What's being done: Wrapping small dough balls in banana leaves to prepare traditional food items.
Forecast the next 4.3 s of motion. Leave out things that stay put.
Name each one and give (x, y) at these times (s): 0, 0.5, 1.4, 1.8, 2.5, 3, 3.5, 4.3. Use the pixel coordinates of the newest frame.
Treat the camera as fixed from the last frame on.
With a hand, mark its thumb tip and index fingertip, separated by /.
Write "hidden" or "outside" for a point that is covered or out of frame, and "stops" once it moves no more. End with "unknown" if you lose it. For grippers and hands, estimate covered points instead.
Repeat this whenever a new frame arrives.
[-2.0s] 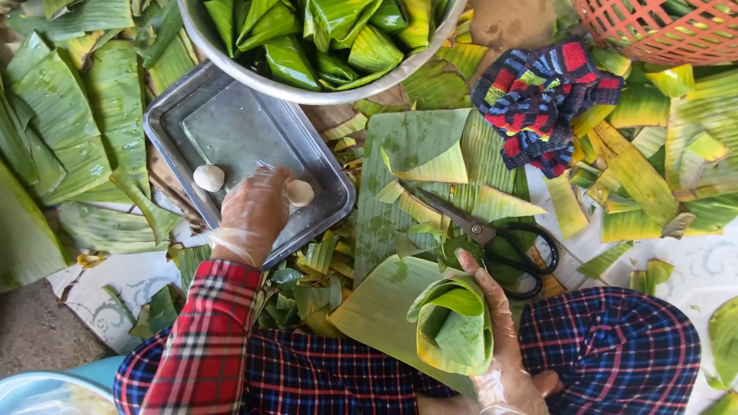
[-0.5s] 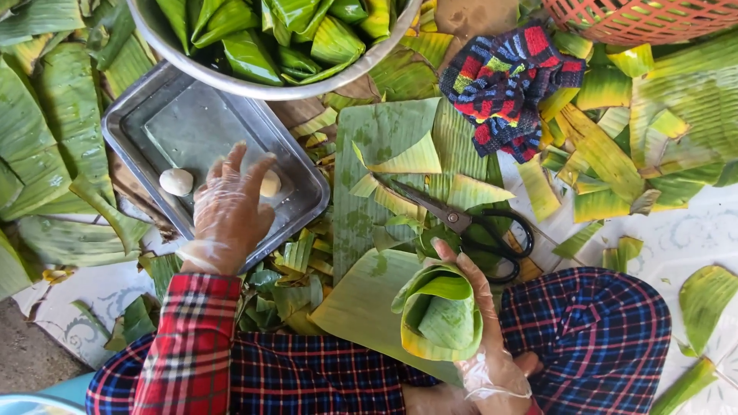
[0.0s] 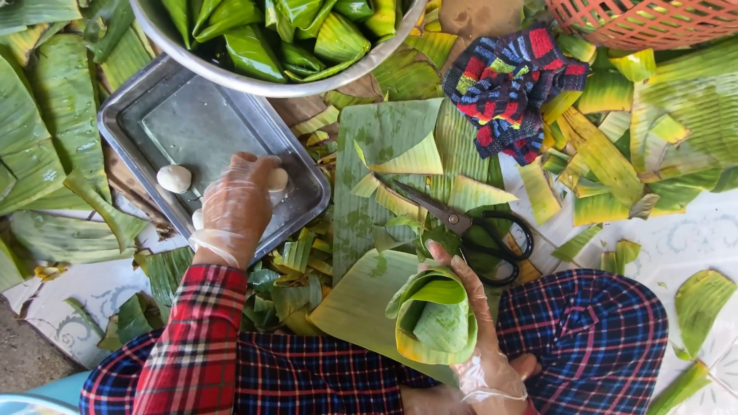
white dough ball: (276, 179) (250, 175) (263, 182) (259, 183) (262, 190) stops
left hand: (263, 195)/(275, 163) (237, 194)/(245, 159) (255, 202)/(267, 165) (250, 203)/(265, 169) (259, 196)/(263, 177) (259, 195)/(267, 178) (253, 196)/(261, 170) (263, 194)/(258, 169)
right hand: (462, 303)/(450, 263) (461, 292)/(461, 264) (465, 271)/(441, 247) (466, 272)/(440, 249) (466, 275)/(441, 249) (464, 275)/(442, 248) (467, 280)/(453, 252) (466, 271)/(440, 245)

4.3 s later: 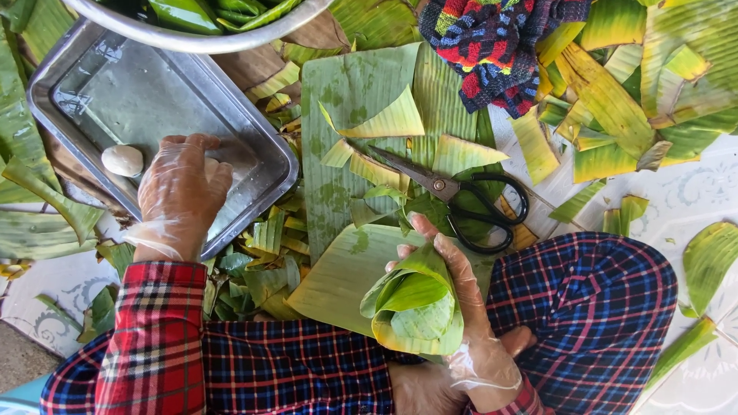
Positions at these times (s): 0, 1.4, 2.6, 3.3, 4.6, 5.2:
banana leaf cone wrapper: (414, 303) (411, 303) (413, 301) (417, 301) (413, 303) (429, 292)
left hand: (219, 170)/(210, 141) (235, 172)/(223, 142) (223, 171)/(207, 143) (218, 182)/(208, 133) (385, 301)/(379, 289) (430, 334)/(419, 295)
right hand: (440, 245)/(414, 218) (437, 244)/(412, 218) (439, 243)/(416, 217) (442, 244)/(414, 217) (453, 275)/(429, 236) (444, 279)/(442, 241)

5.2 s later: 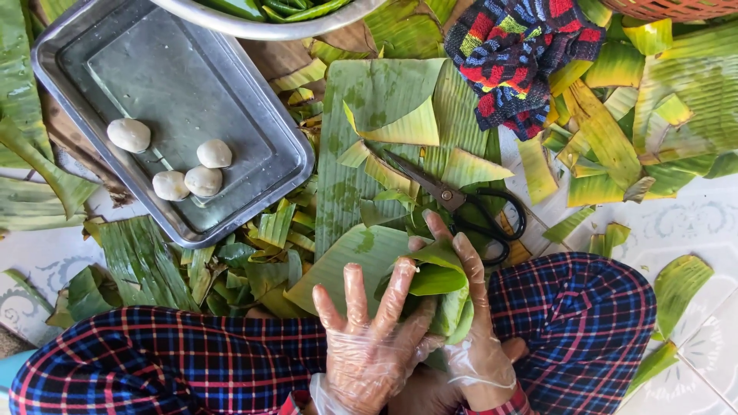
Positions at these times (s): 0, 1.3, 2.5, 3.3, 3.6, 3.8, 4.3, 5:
banana leaf cone wrapper: (442, 290) (435, 276) (415, 387) (377, 401) (380, 394) (386, 363) (391, 364) (380, 330)
white dough ball: (214, 153) hidden hidden hidden (370, 371) (388, 342) (396, 338) (392, 311)
left hand: (437, 331)/(430, 293) (445, 302)/(465, 282) (397, 378)/(439, 344) (390, 381)/(429, 356) (371, 367)/(396, 347) (388, 359)/(400, 291) (392, 373)/(372, 293) (409, 395)/(378, 350)
right hand: (460, 278)/(461, 242) (463, 264)/(458, 233) (453, 394)/(377, 354) (362, 391)/(353, 344) (362, 388)/(348, 331) (373, 347)/(376, 312) (389, 338)/(392, 298) (369, 330)/(399, 281)

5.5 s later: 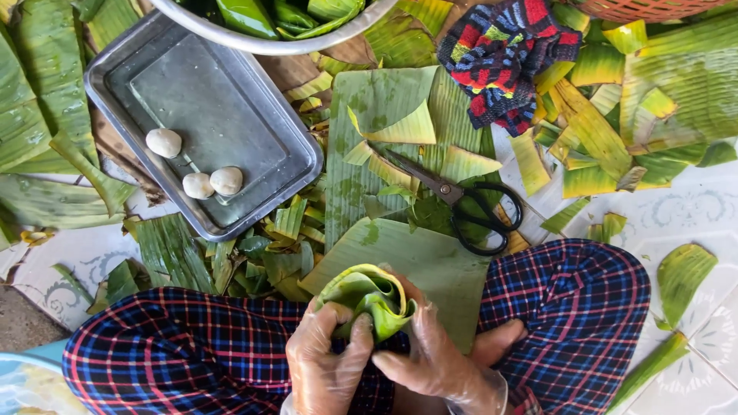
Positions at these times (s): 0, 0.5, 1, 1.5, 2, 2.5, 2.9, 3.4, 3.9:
banana leaf cone wrapper: (364, 302) (397, 303) (411, 287) (405, 283) (379, 281) (360, 299) (355, 292) (380, 318) (376, 312)
left hand: (367, 326)/(354, 326) (400, 342)/(348, 276) (407, 324)/(415, 280) (390, 298)/(361, 247) (367, 290)/(350, 251) (374, 303)/(364, 269) (363, 320)/(355, 265) (373, 316)/(358, 260) (368, 311)/(380, 247)
right hand: (379, 360)/(387, 272) (509, 338)/(444, 286) (505, 331)/(429, 289) (516, 325)/(409, 274) (387, 311)/(393, 279) (379, 314)/(370, 302) (385, 332)/(367, 296) (384, 326)/(372, 312) (377, 339)/(376, 302)

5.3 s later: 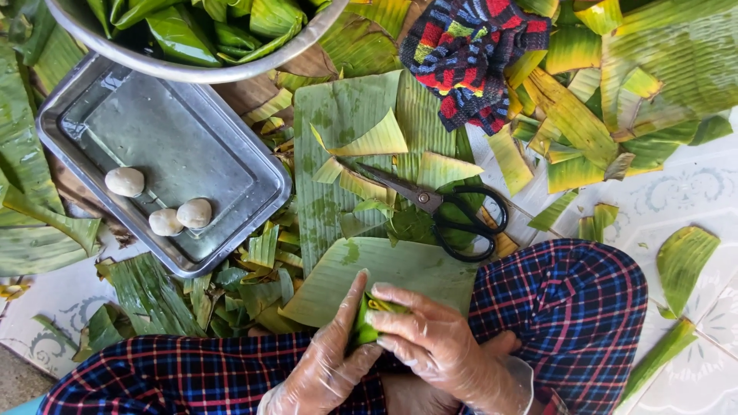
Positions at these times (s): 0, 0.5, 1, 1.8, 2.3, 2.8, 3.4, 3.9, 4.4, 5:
banana leaf cone wrapper: (375, 318) (380, 309) (365, 317) (353, 322) (345, 287) (322, 254) (298, 49) outside hidden hidden
left hand: (373, 353)/(362, 278) (368, 340)/(367, 364) (381, 342)/(359, 287) (376, 333)/(337, 291) (359, 309)/(308, 229) outside (224, 35)/outside (223, 51)/outside (229, 41)/outside (361, 362)/(368, 279)
right hand: (382, 343)/(375, 320) (393, 308)/(390, 282) (390, 339)/(372, 319) (359, 346)/(350, 312) (361, 288)/(351, 261) (332, 240)/(322, 224) (314, 32)/outside (254, 2)/outside unknown

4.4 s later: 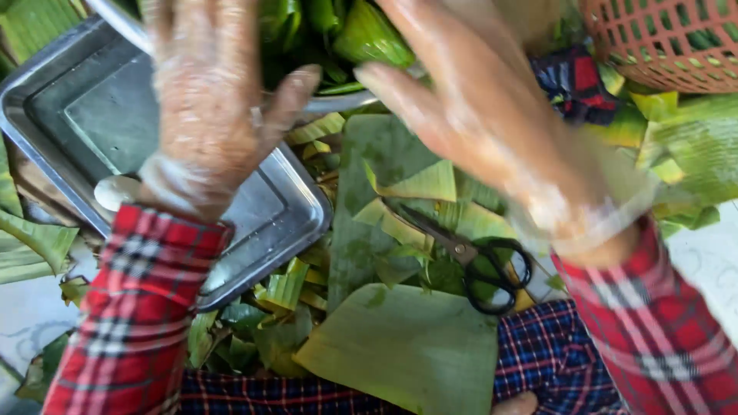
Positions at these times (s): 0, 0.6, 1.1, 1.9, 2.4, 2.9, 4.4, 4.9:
square pale green banana leaf piece: (406, 349) (406, 349) (412, 304) (421, 234) (362, 274) stops
long yellow-green banana leaf piece: (698, 150) (698, 150) (698, 150) (680, 247) (604, 213) (529, 180) stops
broad ribbed banana leaf piece: hidden hidden hidden outside outside outside (256, 195) (418, 290)
small gray-green banana leaf piece: hidden hidden hidden hidden hidden outside (612, 295) outside
left hand: (310, 70)/outside (356, 384)/(384, 310) unknown

